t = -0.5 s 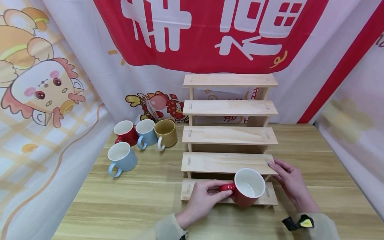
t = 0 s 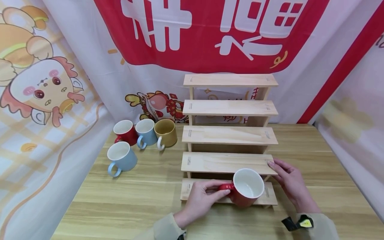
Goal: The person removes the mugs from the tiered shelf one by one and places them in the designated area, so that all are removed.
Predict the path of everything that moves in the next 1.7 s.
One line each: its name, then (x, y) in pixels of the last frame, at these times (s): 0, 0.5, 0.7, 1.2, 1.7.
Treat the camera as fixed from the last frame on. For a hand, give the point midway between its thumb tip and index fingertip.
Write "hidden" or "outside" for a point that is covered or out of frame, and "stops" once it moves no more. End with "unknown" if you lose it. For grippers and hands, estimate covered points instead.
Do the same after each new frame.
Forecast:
red mug with white interior: (247, 188) (231, 180) (222, 173) (187, 155) (155, 150)
left hand: (227, 187) (209, 181) (201, 177) (167, 164) (140, 161)

